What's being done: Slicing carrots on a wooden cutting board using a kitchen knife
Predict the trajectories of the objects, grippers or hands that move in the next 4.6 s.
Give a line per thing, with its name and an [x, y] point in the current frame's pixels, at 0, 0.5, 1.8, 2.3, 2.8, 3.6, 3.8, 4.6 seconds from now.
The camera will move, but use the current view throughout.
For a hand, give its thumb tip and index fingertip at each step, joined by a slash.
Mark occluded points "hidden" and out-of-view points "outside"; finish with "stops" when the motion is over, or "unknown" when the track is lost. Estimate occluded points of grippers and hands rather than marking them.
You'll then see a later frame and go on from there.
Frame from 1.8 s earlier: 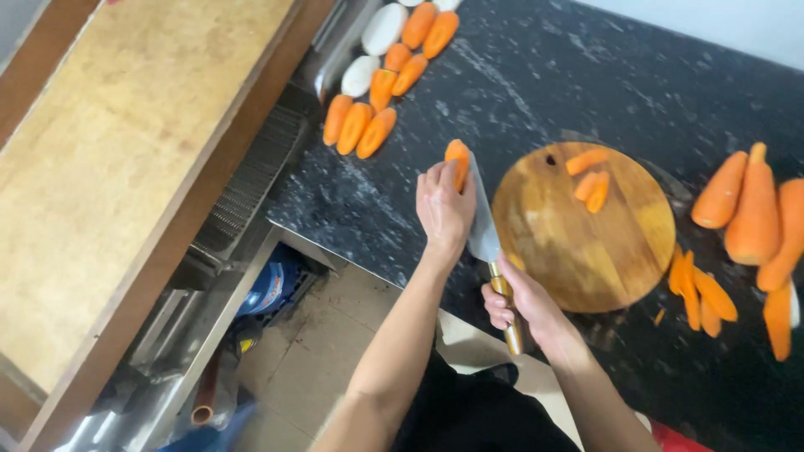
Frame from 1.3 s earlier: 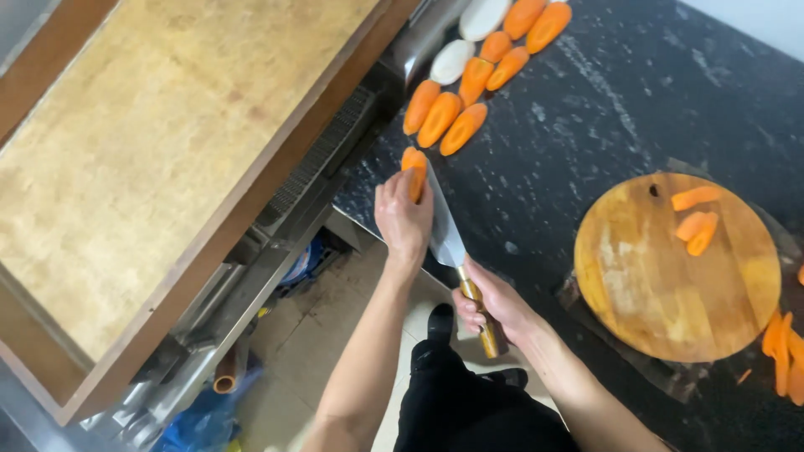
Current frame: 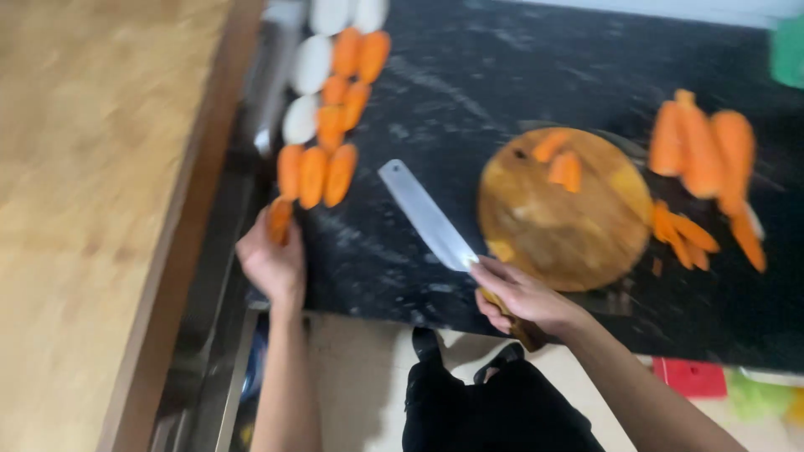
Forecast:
kitchen knife with wooden handle: [455, 251] [656, 238] [578, 231] [613, 239] [618, 247] [614, 262] [602, 252] [605, 236]
peeled carrot piece: [666, 138] [666, 138] [509, 212] [574, 233] [590, 234] [590, 230] stops
left hand: [289, 221]/[269, 209] [362, 187]/[341, 176] [513, 208]/[491, 204] [578, 227]/[566, 203] [579, 231]/[585, 209] stops
right hand: [471, 270]/[456, 270] [671, 265]/[648, 252] [584, 248]/[568, 254] [618, 278]/[610, 264] [633, 284]/[616, 263] [627, 308]/[610, 286] [616, 295]/[602, 276] [620, 280]/[606, 257]

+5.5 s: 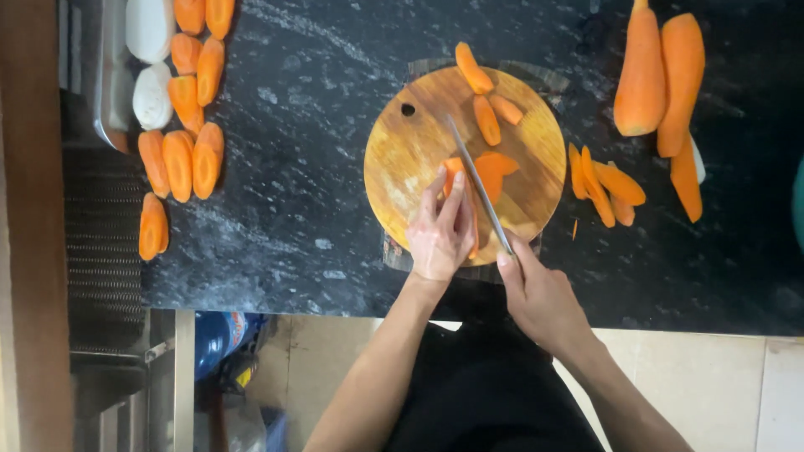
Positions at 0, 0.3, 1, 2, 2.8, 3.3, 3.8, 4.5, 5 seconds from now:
kitchen knife with wooden handle: [487, 207] [484, 204] [476, 197] [494, 226] [481, 201] [480, 204] [566, 232] [547, 260] [544, 264]
peeled carrot piece: [460, 198] [462, 200] [458, 196] [464, 203] [464, 202] [463, 204] [443, 176] [431, 172] [431, 172]
left hand: [464, 197]/[464, 173] [463, 197]/[465, 176] [464, 193]/[466, 171] [463, 196]/[464, 179] [461, 197]/[465, 177] [462, 197]/[465, 180] [460, 179]/[450, 153] [505, 180]/[472, 154] [490, 190]/[471, 157]
right hand: [498, 257]/[496, 229] [500, 264]/[492, 230] [482, 246]/[482, 224] [509, 281]/[508, 251] [488, 250]/[483, 226] [487, 251]/[489, 233] [573, 263]/[557, 249] [560, 287]/[543, 272] [563, 286]/[541, 274]

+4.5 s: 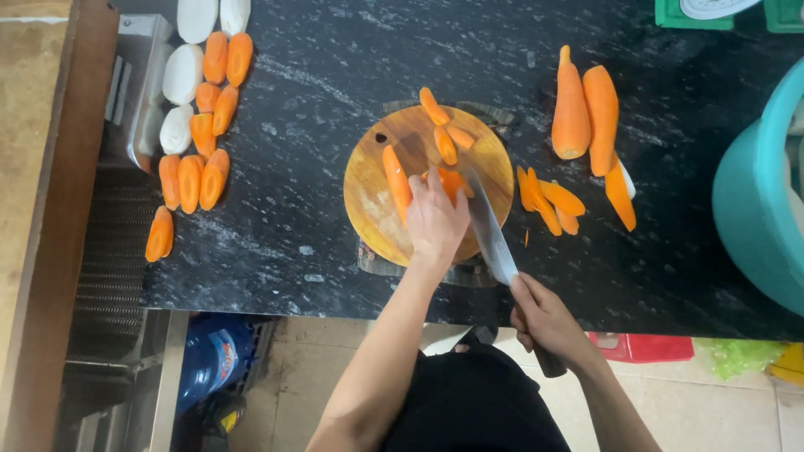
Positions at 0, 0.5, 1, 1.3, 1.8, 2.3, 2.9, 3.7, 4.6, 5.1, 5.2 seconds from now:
kitchen knife with wooden handle: [501, 261] [499, 264] [504, 248] [511, 234] [483, 234] [484, 237] [449, 220] [444, 197] [450, 214] [446, 194] [447, 189]
peeled carrot piece: [397, 182] [397, 182] [397, 182] [397, 182] [397, 182] [397, 182] [428, 190] [430, 190] [430, 190] [427, 185] [428, 183]
stack of short carrot slices: [451, 183] [439, 180] [385, 162] [349, 150] [261, 137] [241, 125] stops
left hand: [463, 193]/[435, 171] [451, 202]/[434, 174] [430, 185]/[436, 176] [358, 164]/[344, 137] [275, 143]/[247, 127] [255, 142]/[245, 127] [441, 198]/[432, 177] [435, 200]/[436, 178] stops
right hand: [511, 282]/[501, 275] [514, 282]/[499, 277] [518, 270]/[508, 280] [523, 253]/[512, 262] [490, 253]/[483, 271] [487, 262]/[481, 265] [442, 253]/[452, 239] [445, 239]/[449, 217] [448, 257]/[455, 238] [445, 231]/[450, 219] [445, 229]/[451, 218]

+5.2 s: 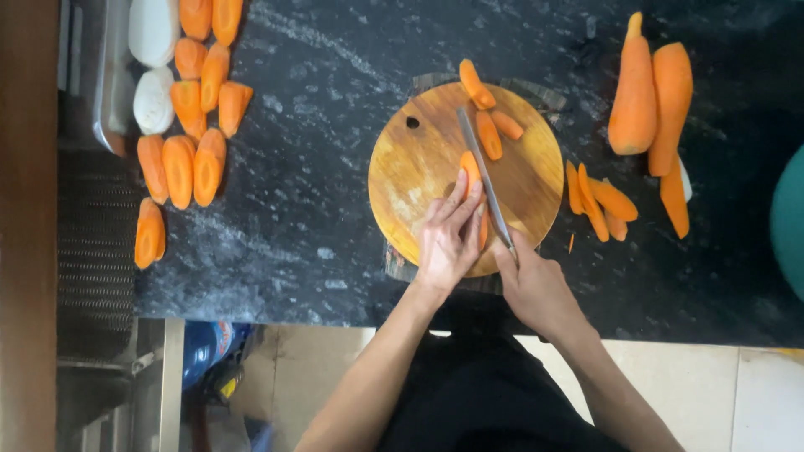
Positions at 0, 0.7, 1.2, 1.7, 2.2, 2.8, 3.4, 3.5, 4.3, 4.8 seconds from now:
kitchen knife with wooden handle: [492, 197] [498, 224] [503, 214] [496, 211] [502, 228] [490, 185] [499, 217] [509, 224] [497, 225] [486, 190]
left hand: [479, 207]/[482, 183] [481, 212]/[481, 184] [478, 218]/[481, 188] stops
right hand: [493, 246]/[493, 228] [509, 272]/[502, 244] [507, 260]/[503, 235] [502, 265]/[498, 230] [512, 284]/[509, 254] [491, 230]/[490, 204] [510, 262]/[506, 238] [519, 268]/[515, 244] [504, 274]/[503, 249] [492, 237]/[495, 203]

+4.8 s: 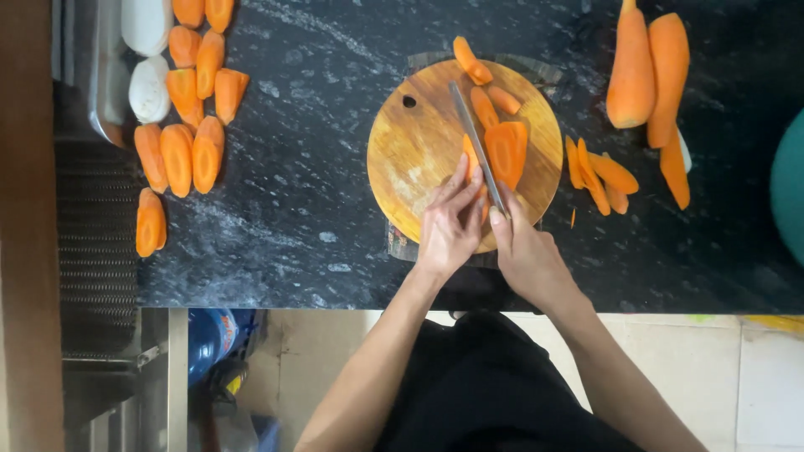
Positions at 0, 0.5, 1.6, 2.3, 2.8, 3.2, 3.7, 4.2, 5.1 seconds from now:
kitchen knife with wooden handle: [485, 166] [497, 209] [484, 172] [552, 237] [536, 252] [448, 250] [386, 258] [477, 210] [505, 210]
peeled carrot piece: [474, 171] [474, 172] [467, 156] [450, 180] [450, 180] [450, 180] [450, 180] [450, 180] [482, 166]
stack of wide carrot slices: [506, 152] [506, 152] [506, 152] [507, 154] [515, 153] [373, 164] [179, 230] stops
left hand: [481, 199]/[481, 168] [479, 200]/[483, 169] [480, 190]/[480, 167] [517, 170]/[507, 141] [527, 175]/[515, 146] [388, 188]/[366, 163] [192, 246]/[176, 236] [343, 203]/[338, 197] [485, 196]/[486, 179]
right hand: [493, 211]/[495, 179] [502, 251]/[502, 225] [487, 210]/[486, 186] [569, 255]/[547, 244] [552, 264]/[529, 256] [467, 259]/[472, 304] [403, 267]/[414, 292] [476, 263]/[484, 216] [516, 253]/[508, 232]

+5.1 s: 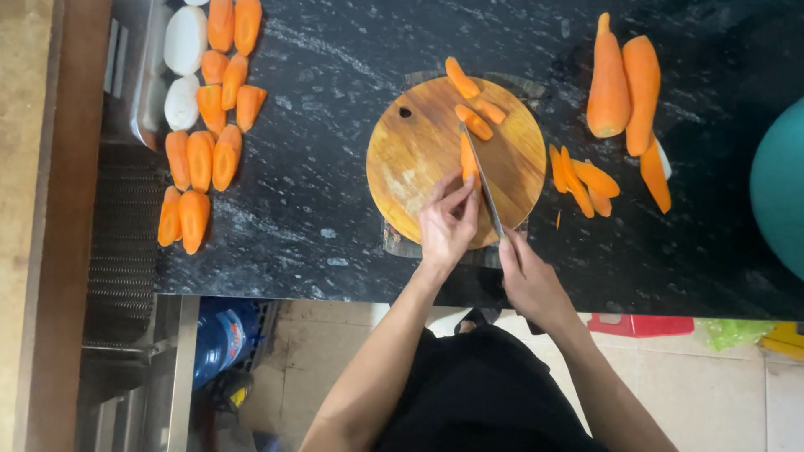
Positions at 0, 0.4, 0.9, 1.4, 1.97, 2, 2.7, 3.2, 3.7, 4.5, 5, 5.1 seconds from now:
kitchen knife with wooden handle: [490, 203] [485, 181] [484, 188] [484, 190] [479, 164] [478, 166] [481, 183] [486, 201] [480, 183] [486, 208] [479, 191] [478, 189]
right hand: [499, 241]/[495, 226] [498, 231]/[494, 216] [493, 234]/[491, 217] [495, 234]/[491, 220] [485, 208]/[483, 199] [488, 209]/[485, 201] [489, 229]/[488, 216] [497, 247]/[494, 235] [485, 223]/[483, 214] [494, 257]/[494, 241] [483, 233]/[485, 223] [483, 230]/[483, 222]

